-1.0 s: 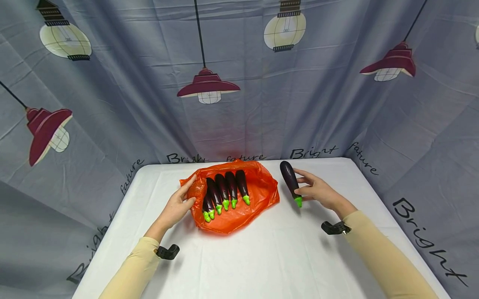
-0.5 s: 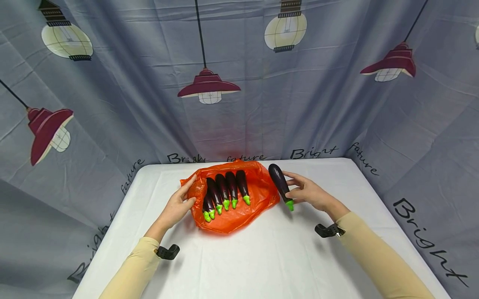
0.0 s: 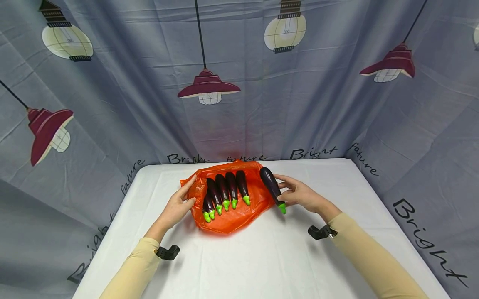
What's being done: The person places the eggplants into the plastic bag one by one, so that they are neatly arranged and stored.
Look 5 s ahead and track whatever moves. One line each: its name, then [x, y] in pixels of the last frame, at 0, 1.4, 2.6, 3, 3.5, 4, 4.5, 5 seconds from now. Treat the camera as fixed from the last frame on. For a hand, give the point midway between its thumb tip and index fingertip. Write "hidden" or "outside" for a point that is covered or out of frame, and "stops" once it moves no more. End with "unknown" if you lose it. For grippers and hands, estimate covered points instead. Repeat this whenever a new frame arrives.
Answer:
purple eggplant with green stem: [272, 188] [252, 191] [252, 185] stops
right hand: [280, 187] [256, 188] [258, 182] stops

